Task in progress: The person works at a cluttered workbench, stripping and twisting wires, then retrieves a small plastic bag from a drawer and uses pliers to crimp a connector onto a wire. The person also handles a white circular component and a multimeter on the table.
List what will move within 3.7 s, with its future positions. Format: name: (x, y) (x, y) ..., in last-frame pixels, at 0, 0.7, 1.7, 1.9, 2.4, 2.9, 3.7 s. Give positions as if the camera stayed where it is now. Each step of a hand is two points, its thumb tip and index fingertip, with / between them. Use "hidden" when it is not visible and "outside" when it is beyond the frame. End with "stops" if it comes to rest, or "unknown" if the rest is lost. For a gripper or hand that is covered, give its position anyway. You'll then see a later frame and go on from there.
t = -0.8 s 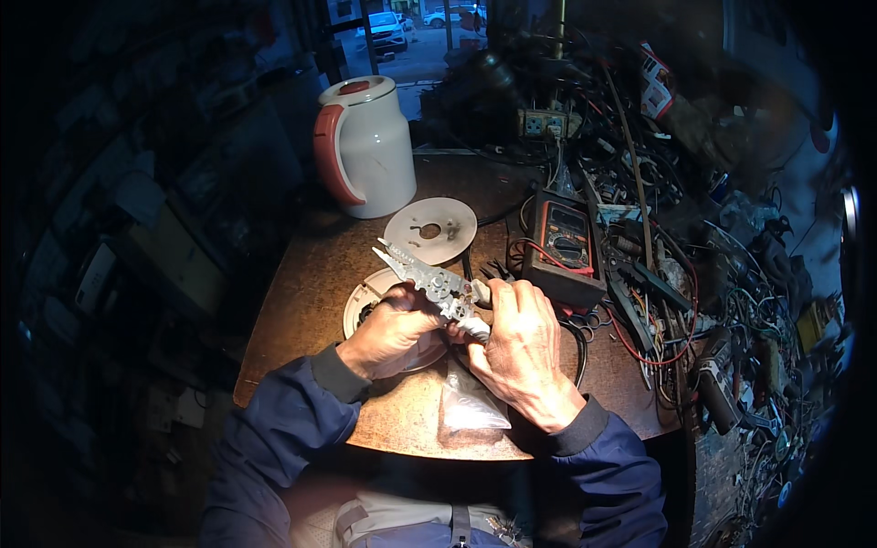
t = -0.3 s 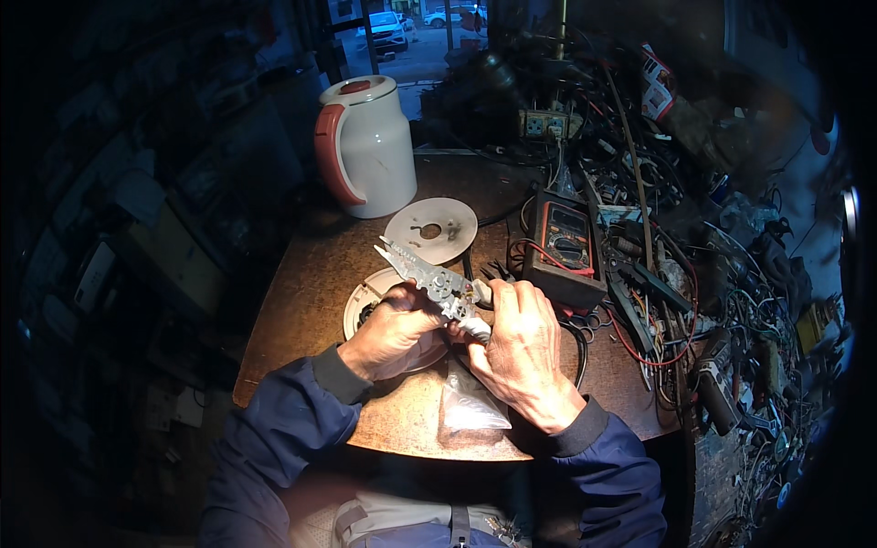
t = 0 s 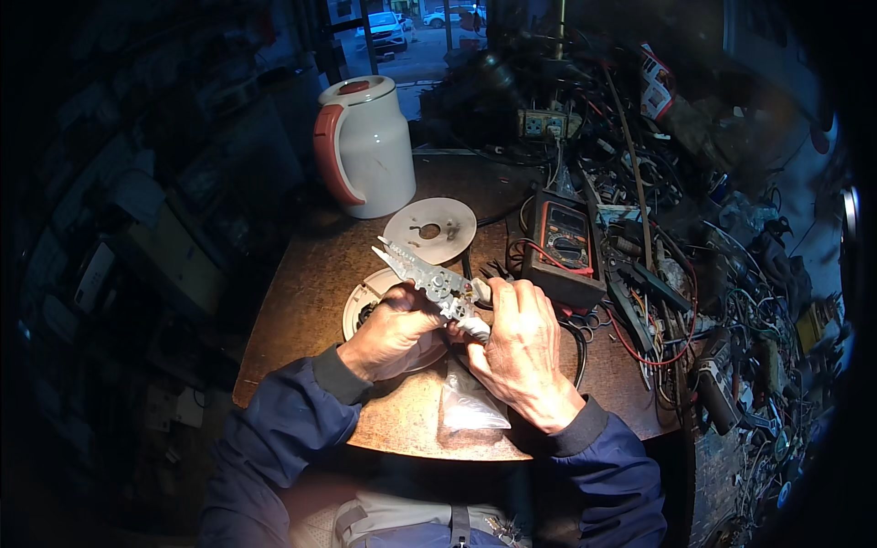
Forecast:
right hand: (477, 329)/(493, 284) (481, 331)/(494, 294) (490, 328)/(497, 299) (490, 326)/(497, 300) (487, 327)/(496, 303) stops

